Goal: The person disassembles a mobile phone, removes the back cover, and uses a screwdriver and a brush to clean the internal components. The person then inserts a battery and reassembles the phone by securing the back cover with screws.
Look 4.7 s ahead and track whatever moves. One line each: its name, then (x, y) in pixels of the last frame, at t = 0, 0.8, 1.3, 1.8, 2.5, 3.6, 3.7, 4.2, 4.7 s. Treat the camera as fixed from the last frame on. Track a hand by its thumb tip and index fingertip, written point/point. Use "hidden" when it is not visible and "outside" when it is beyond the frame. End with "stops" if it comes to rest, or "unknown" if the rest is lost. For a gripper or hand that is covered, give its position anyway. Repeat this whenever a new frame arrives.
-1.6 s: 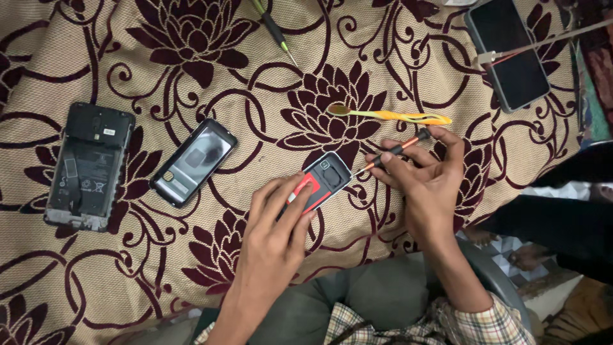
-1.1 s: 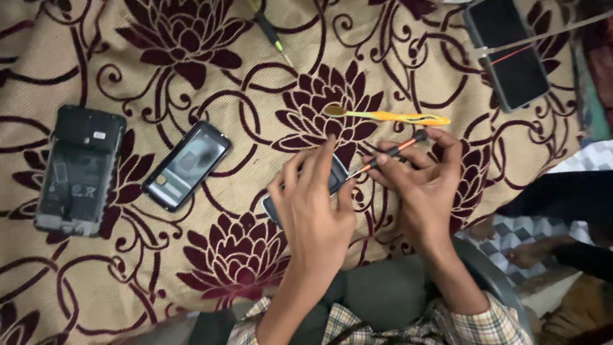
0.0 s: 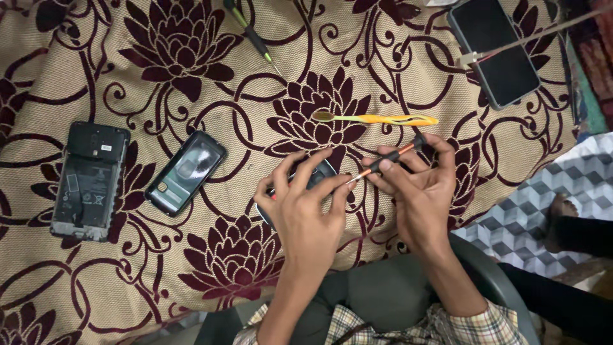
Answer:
orange and black screwdriver: (388, 159) (397, 160) (396, 161) (395, 172) (388, 174) (370, 181) (368, 183) (361, 177) (355, 184)
left hand: (346, 188)/(347, 181) (348, 192)/(349, 182) (346, 190)/(347, 183) (346, 193)/(346, 183) (346, 197)/(338, 166) (321, 207)/(309, 180) stops
right hand: (389, 165)/(421, 135) (397, 167)/(437, 138) (393, 167)/(434, 139) (385, 185)/(438, 159) (378, 187)/(428, 162) (363, 195)/(398, 173) (355, 195)/(388, 172) (349, 188)/(389, 165) (347, 191)/(363, 177)

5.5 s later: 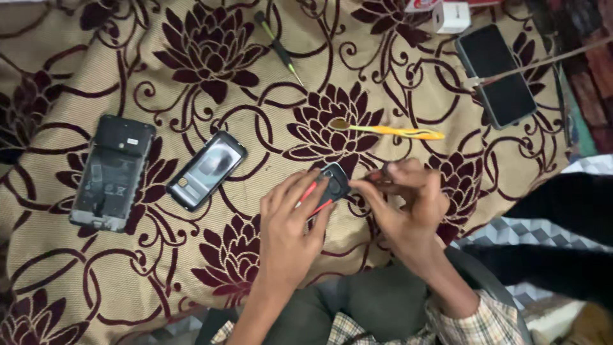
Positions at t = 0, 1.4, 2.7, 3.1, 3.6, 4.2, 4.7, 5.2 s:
small black phone with red label: (312, 195) (312, 193) (296, 190) (296, 192) (308, 184) (323, 172) stops
orange and black screwdriver: (374, 177) (372, 181) (277, 143) (268, 146) (345, 131) (399, 183) (387, 191) (391, 191)
left hand: (332, 205)/(324, 180) (330, 204)/(322, 179) (321, 210)/(315, 189) (321, 212)/(314, 192) (322, 212)/(331, 183) (336, 212)/(336, 184) stops
right hand: (360, 183)/(396, 167) (367, 190)/(392, 177) (281, 152)/(299, 115) (273, 157)/(285, 122) (344, 138)/(375, 97) (399, 192)/(445, 170) (386, 201)/(429, 179) (391, 200)/(434, 179)

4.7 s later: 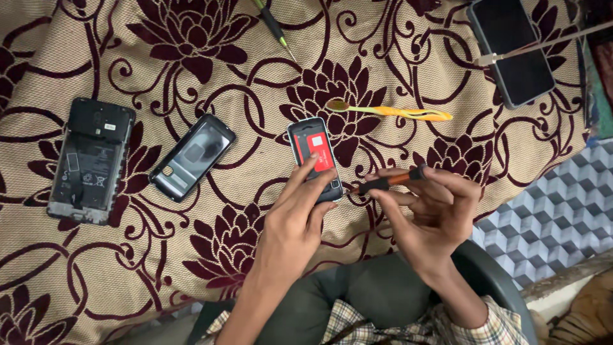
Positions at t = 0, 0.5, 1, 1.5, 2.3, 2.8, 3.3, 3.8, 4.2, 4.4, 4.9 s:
orange and black screwdriver: (385, 182) (389, 182) (390, 175) (387, 174) (359, 180) (352, 198) (357, 185) (356, 193) (362, 184) (365, 184) (355, 190)
left hand: (328, 204)/(331, 170) (328, 203)/(330, 171) (329, 202)/(331, 170) (329, 202)/(330, 170) (330, 200)/(335, 182) stops
right hand: (383, 193)/(431, 172) (388, 192)/(436, 171) (388, 185)/(433, 154) (385, 182)/(428, 153) (354, 195)/(381, 171) (345, 202)/(372, 191) (344, 195)/(389, 176) (353, 198)/(383, 191) (353, 196)/(387, 194) (353, 197)/(393, 187) (347, 203)/(379, 191)

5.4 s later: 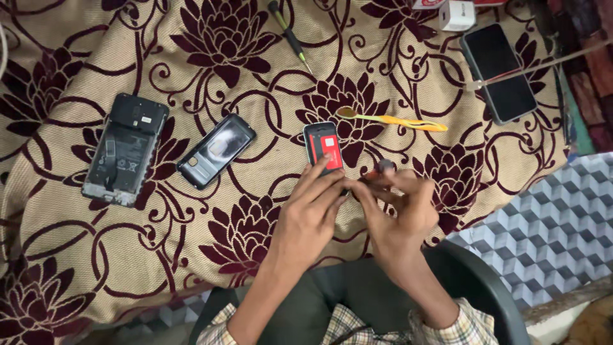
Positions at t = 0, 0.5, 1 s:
right hand: (355, 184)/(392, 176) (360, 192)/(379, 172) (369, 196)/(391, 189)

